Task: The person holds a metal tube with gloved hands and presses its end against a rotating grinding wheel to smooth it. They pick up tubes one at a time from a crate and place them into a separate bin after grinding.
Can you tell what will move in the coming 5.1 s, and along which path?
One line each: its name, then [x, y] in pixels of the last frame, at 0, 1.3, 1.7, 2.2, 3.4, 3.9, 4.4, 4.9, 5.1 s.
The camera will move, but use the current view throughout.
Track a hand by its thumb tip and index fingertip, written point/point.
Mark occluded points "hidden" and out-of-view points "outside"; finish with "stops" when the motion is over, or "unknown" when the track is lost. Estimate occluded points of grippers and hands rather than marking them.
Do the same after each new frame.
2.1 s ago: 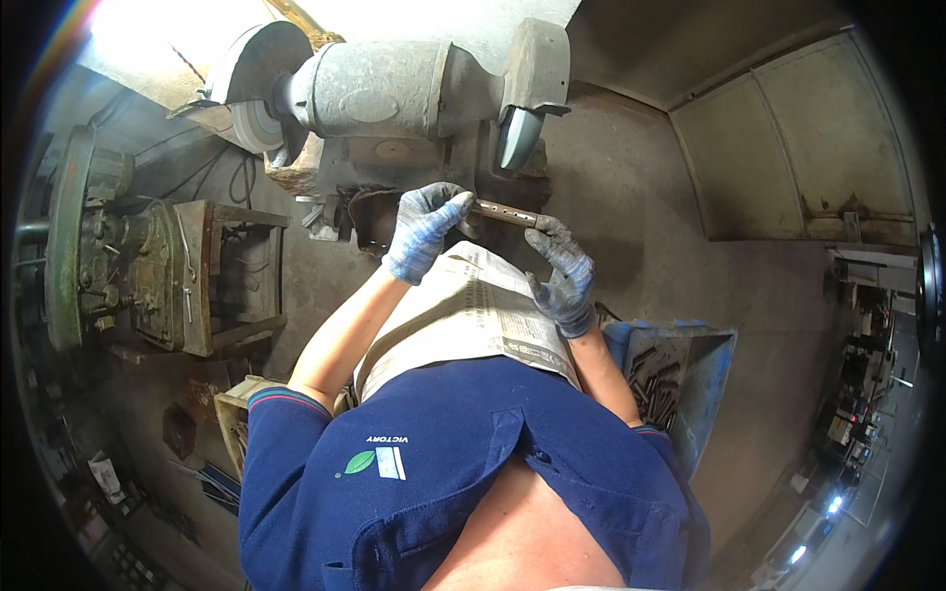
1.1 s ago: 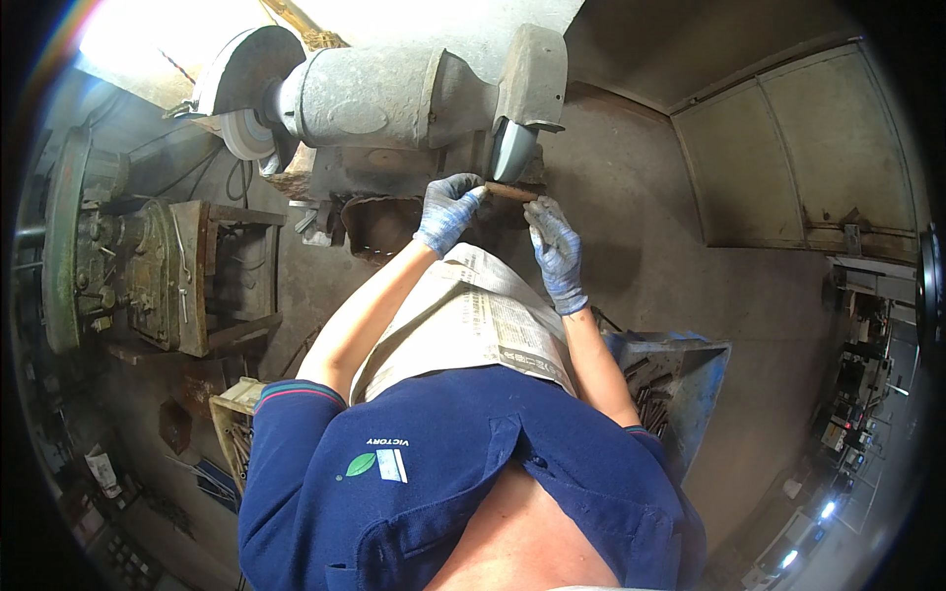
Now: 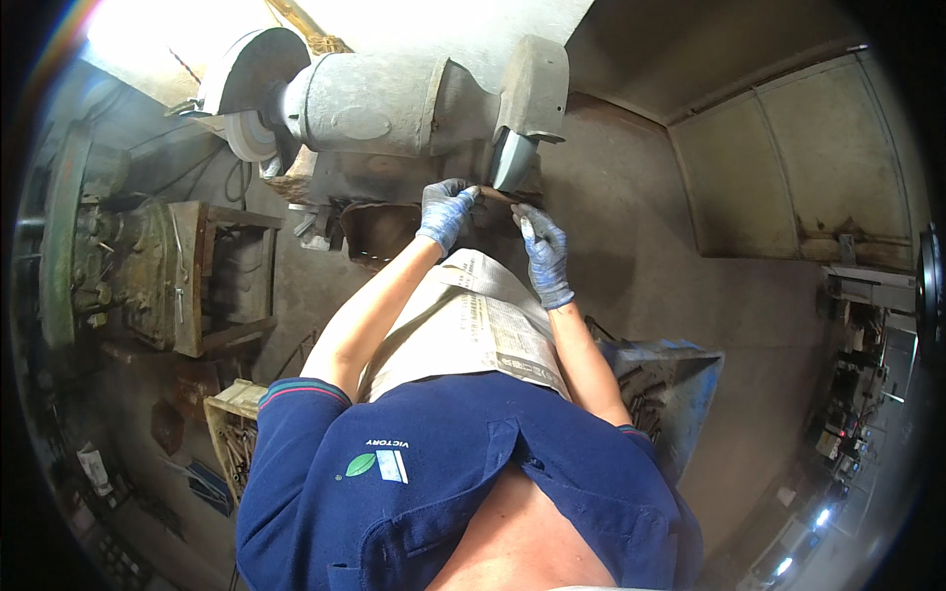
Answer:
left hand: [479, 188]/[483, 190] [594, 387]/[590, 388] [584, 387]/[571, 383] [581, 366]/[577, 363] [574, 351]/[565, 353] [575, 374]/[583, 340] [412, 291]/[416, 273] [243, 431]/[240, 425] [249, 407]/[242, 403]
right hand: [523, 221]/[519, 208] [672, 386]/[660, 334] [675, 327]/[645, 283] [681, 282]/[679, 262] [653, 285]/[619, 251] [643, 296]/[582, 248] [569, 298]/[495, 291] [508, 275]/[480, 291] [488, 274]/[465, 287]

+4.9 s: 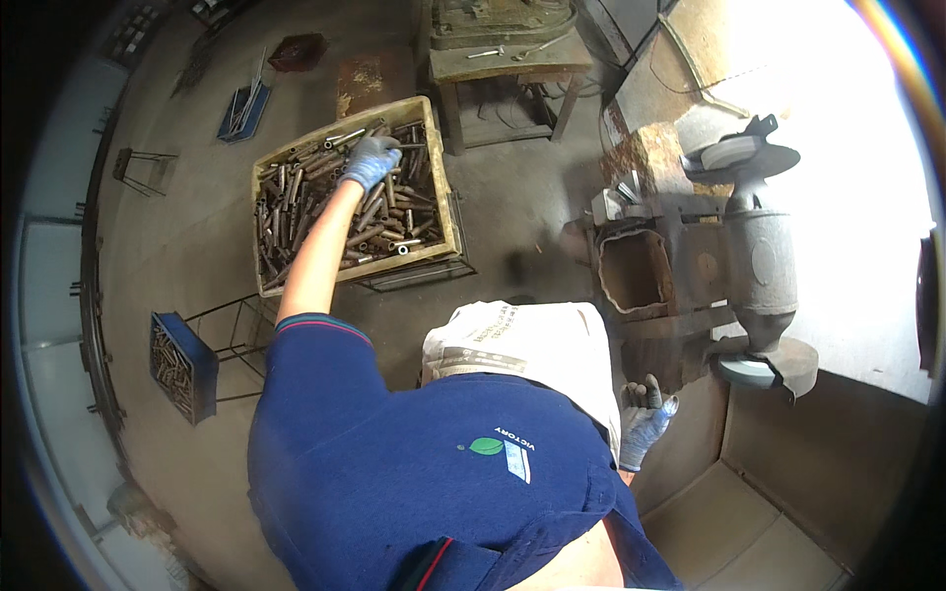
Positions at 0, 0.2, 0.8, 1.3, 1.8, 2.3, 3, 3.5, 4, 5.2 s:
perforated metal tube: hidden hidden hidden [658, 299] [682, 371] [705, 378] [711, 372] [707, 369] [707, 355] [706, 367]
left hand: [400, 151]/[401, 145] [419, 153]/[417, 143] [409, 145]/[406, 146] [652, 299]/[677, 282] [684, 371]/[707, 365] [697, 359]/[699, 357] [710, 353]/[708, 354] [708, 352]/[706, 355] [705, 336]/[704, 339] [700, 344]/[702, 344]
right hand: [678, 399]/[651, 379] [680, 385]/[654, 367] [656, 406]/[637, 396] [635, 353]/[658, 325] [671, 388]/[681, 380] [696, 411]/[703, 401] [693, 396]/[705, 389] [690, 391]/[700, 386] [692, 381]/[701, 375] [686, 395]/[700, 387]

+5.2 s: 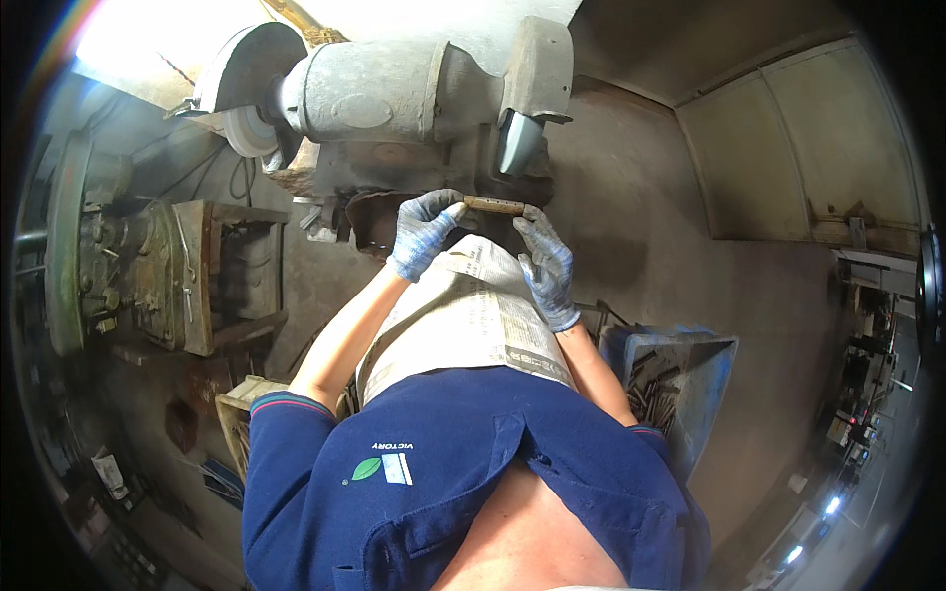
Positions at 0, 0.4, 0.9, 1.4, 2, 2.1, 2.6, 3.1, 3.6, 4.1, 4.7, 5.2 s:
perforated metal tube: [494, 205] [511, 215] [511, 189] [498, 181] [488, 198] [491, 209] [508, 201] [517, 184] [486, 178] [499, 180] [504, 209] [625, 313]
left hand: [462, 207]/[467, 201] [472, 214]/[478, 213] [486, 184]/[490, 185] [477, 172]/[481, 175] [454, 189]/[459, 192] [457, 195]/[461, 201] [475, 198]/[478, 191] [495, 180]/[498, 181] [464, 175]/[467, 178] [481, 171]/[483, 175] [469, 210]/[472, 201] [505, 249]/[506, 235]
right hand: [516, 252]/[517, 221] [525, 276]/[537, 229] [530, 228]/[536, 203] [520, 209]/[523, 193] [502, 248]/[514, 210] [503, 270]/[517, 221] [522, 250]/[527, 219] [538, 215]/[541, 195] [509, 210]/[510, 191] [522, 206]/[520, 193] [517, 258]/[523, 224] [606, 357]/[631, 334]

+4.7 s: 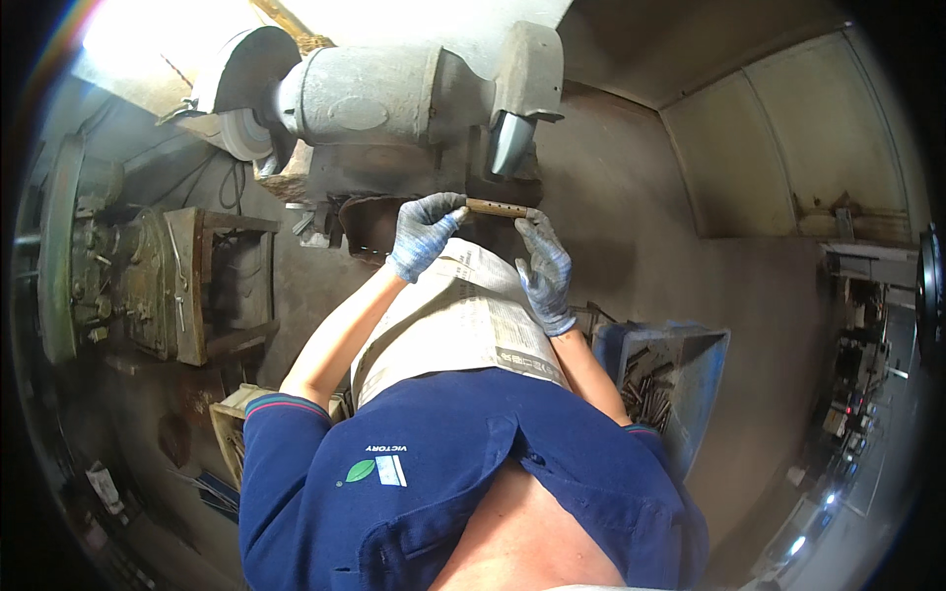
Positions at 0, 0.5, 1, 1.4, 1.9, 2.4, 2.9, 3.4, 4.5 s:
perforated metal tube: [498, 208] [618, 306] hidden hidden hidden hidden hidden hidden hidden
perforated metal tube: hidden hidden hidden hidden hidden hidden [278, 339] [449, 254] [505, 187]
left hand: [463, 210]/[466, 202] [500, 247]/[500, 235] [370, 256]/[371, 251] [247, 428]/[247, 424] [267, 415]/[259, 408] [277, 417]/[273, 416] [264, 355]/[272, 342] [421, 241]/[436, 244] [479, 185]/[481, 184]
right hand: [512, 255]/[517, 222] [601, 350]/[625, 327] [603, 321]/[610, 303] [529, 274]/[527, 258] [514, 253]/[512, 243] [524, 264]/[522, 252] [468, 288]/[455, 262] [470, 295]/[475, 257] [522, 226]/[523, 202]

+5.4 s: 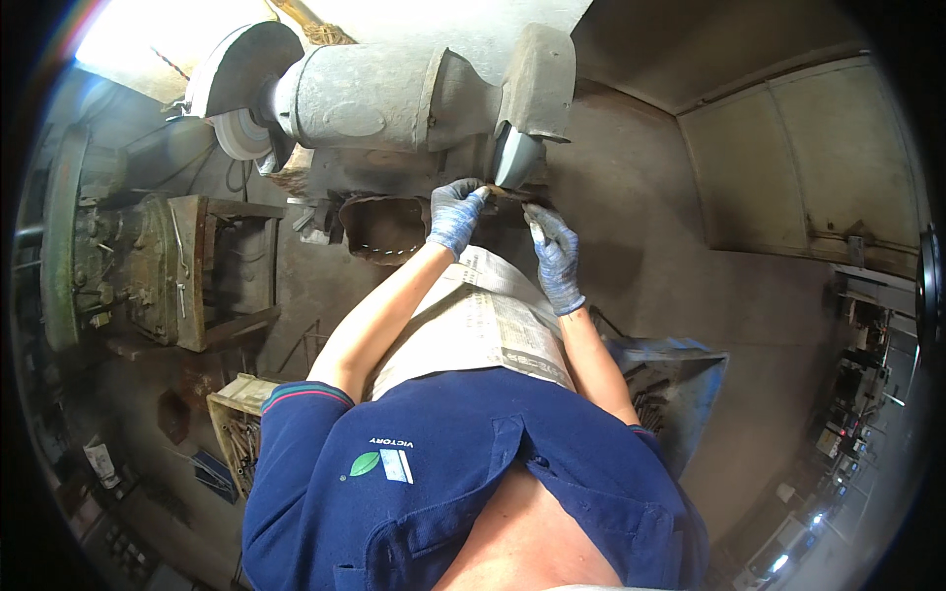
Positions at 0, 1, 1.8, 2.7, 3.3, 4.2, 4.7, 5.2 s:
perforated metal tube: [508, 195] [493, 236] [499, 221] [491, 190] [505, 194] [499, 242] [514, 245] [515, 194]
left hand: [486, 188]/[491, 188] [450, 236]/[458, 228] [465, 219]/[469, 212] [469, 185]/[472, 184] [484, 186]/[487, 187] [462, 242]/[465, 226] [482, 233]/[488, 232] [493, 184]/[497, 187]
right hand: [531, 222]/[527, 207] [510, 305]/[522, 254] [518, 271]/[526, 235] [518, 217]/[514, 202] [531, 218]/[526, 205] [505, 310]/[523, 263] [518, 291]/[532, 263] [535, 219]/[534, 208]

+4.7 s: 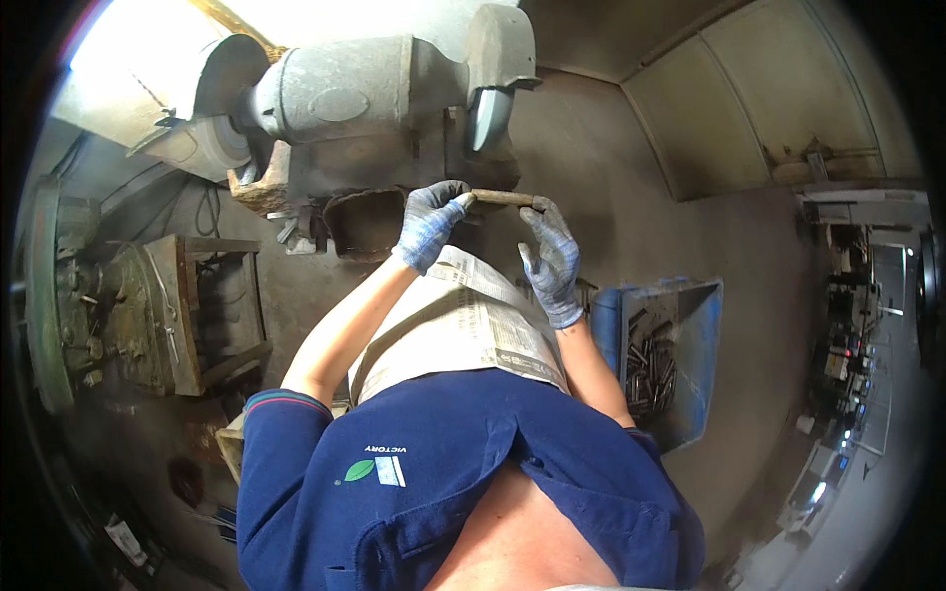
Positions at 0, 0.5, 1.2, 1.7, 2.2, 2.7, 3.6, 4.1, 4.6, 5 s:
perforated metal tube: [503, 198] [490, 162] [462, 159] [522, 222] [621, 270] hidden hidden hidden hidden hidden
perforated metal tube: hidden hidden hidden hidden hidden hidden hidden hidden [259, 370] [382, 236]
left hand: [470, 195]/[475, 194] [468, 156]/[473, 159] [435, 161]/[439, 162] [483, 217]/[487, 204] [533, 239]/[534, 229] [380, 258]/[383, 256] [273, 437]/[269, 438] [268, 427]/[270, 430] [242, 392]/[240, 372] [348, 231]/[359, 217]
right hand: [516, 239]/[523, 211] [514, 182]/[510, 172] [490, 183]/[482, 170] [516, 298]/[543, 246] [604, 333]/[637, 295] [653, 327]/[658, 319] [527, 229]/[526, 221] [548, 250]/[546, 242] [479, 272]/[462, 259] [433, 329]/[417, 275]

